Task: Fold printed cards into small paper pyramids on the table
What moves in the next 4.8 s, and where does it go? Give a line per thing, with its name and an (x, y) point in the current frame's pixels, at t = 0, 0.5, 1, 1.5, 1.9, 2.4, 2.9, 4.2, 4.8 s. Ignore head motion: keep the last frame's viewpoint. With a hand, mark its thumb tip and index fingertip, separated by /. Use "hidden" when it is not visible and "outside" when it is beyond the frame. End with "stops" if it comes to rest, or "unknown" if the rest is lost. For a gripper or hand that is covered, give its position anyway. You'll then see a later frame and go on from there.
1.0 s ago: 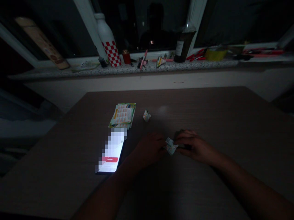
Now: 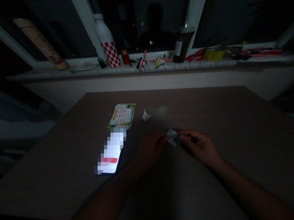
small folded printed card: (173, 137) (177, 141) (177, 144) (177, 147) (176, 148) (177, 144) (176, 145) stops
left hand: (167, 138)/(169, 139) (170, 141)/(170, 142) (171, 142)/(166, 145) (174, 141)/(174, 146) (172, 141)/(173, 147) (171, 140)/(172, 145) (171, 140)/(173, 145) stops
right hand: (181, 138)/(177, 137) (184, 141)/(183, 143) (183, 140)/(185, 145) (180, 143)/(184, 148) (181, 143)/(184, 145) (175, 146)/(175, 147) (176, 145)/(178, 150) (176, 146)/(177, 152) (176, 146)/(175, 152)

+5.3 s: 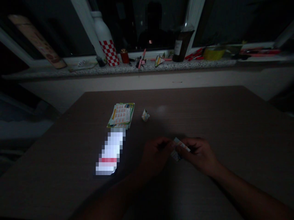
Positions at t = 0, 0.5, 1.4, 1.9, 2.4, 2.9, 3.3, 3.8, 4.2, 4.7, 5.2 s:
small folded printed card: (179, 148) (179, 144) (180, 144) (180, 144) (181, 154) (176, 146) (176, 144) (175, 140) stops
left hand: (175, 144)/(176, 146) (177, 147)/(176, 151) (175, 146)/(174, 147) (172, 145)/(173, 147) (178, 151)/(178, 149) (174, 148)/(174, 148) (169, 149)/(172, 144) (169, 146)/(170, 142) (169, 142)/(170, 142) (169, 142)/(168, 143) (169, 141)/(167, 142)
right hand: (177, 148)/(177, 154) (177, 145)/(177, 151) (180, 144)/(179, 148) (180, 144)/(178, 148) (184, 148)/(176, 146) (180, 140)/(178, 143) (182, 139)/(181, 138) (181, 148)/(180, 142) (181, 142)/(181, 143) (178, 141)/(181, 143) (177, 141)/(181, 141)

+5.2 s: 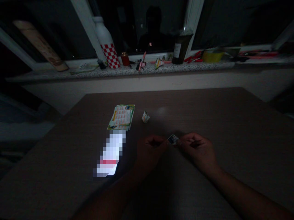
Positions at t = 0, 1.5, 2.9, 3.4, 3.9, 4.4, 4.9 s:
small folded printed card: (173, 140) (175, 143) (174, 145) (172, 151) (173, 150) (172, 148) (173, 145)
left hand: (168, 142)/(166, 143) (170, 147)/(173, 147) (172, 144)/(172, 146) (166, 143)/(166, 146) (166, 141)/(167, 146) (168, 141)/(170, 147) (171, 143)/(172, 150)
right hand: (177, 141)/(181, 141) (174, 147)/(179, 154) (171, 153)/(174, 156) (175, 148)/(174, 150) (175, 147)/(175, 150) (176, 145)/(175, 148) (176, 143)/(176, 146)

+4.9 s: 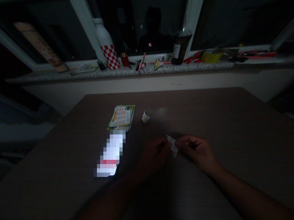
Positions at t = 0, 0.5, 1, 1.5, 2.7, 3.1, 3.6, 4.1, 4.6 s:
small folded printed card: (173, 145) (173, 144) (173, 143) (174, 141) (176, 139) (175, 140) (173, 145) (177, 146) (177, 146)
left hand: (171, 143)/(172, 150) (172, 146)/(174, 150) (172, 146)/(174, 150) (175, 147)/(176, 152) (176, 149)/(177, 154) (168, 142)/(169, 143) (172, 148)/(172, 146) stops
right hand: (176, 143)/(176, 146) (177, 142)/(176, 145) (178, 141)/(176, 144) (178, 140)/(177, 144) (180, 138)/(180, 142) (175, 144)/(175, 147) (179, 147)/(177, 147) stops

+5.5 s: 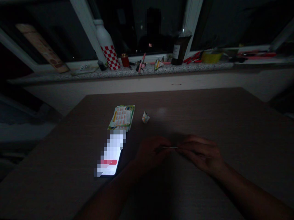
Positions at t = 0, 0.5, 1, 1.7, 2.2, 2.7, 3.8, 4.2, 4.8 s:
small folded printed card: (171, 148) (172, 143) (175, 143) (174, 141) (178, 146) (179, 151) (174, 140) (179, 147) (178, 144)
left hand: (172, 149)/(171, 149) (171, 148)/(169, 145) (173, 151)/(171, 145) (170, 146)/(170, 140) (171, 145)/(172, 140) (174, 148)/(173, 142) (170, 141)/(168, 139) (173, 156)/(178, 147) (172, 153)/(175, 151)
right hand: (181, 151)/(176, 150) (179, 143)/(178, 142) (178, 145)/(174, 138) (178, 145)/(173, 138) (179, 146)/(175, 141) (178, 149)/(176, 146) (178, 151)/(179, 137) (180, 154)/(177, 153) (178, 153)/(177, 139)

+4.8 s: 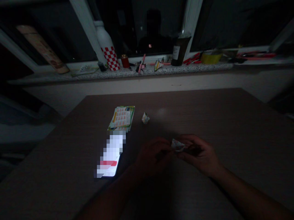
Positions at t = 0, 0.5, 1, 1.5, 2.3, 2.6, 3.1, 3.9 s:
small folded printed card: (178, 145) (177, 145) (178, 147) (177, 147) (176, 149) (177, 151) (178, 153) (177, 154)
left hand: (172, 154)/(174, 152) (173, 155)/(171, 144) (172, 150)/(172, 150) (169, 148)/(170, 149) (173, 147)/(173, 154) (174, 148)/(174, 156) (174, 148)/(174, 155) (173, 150)/(171, 159)
right hand: (178, 154)/(177, 140) (177, 152)/(175, 141) (176, 151)/(173, 145) (176, 152)/(174, 143) (177, 152)/(173, 149) (178, 152)/(173, 151) (180, 153)/(174, 152) (179, 155)/(177, 157)

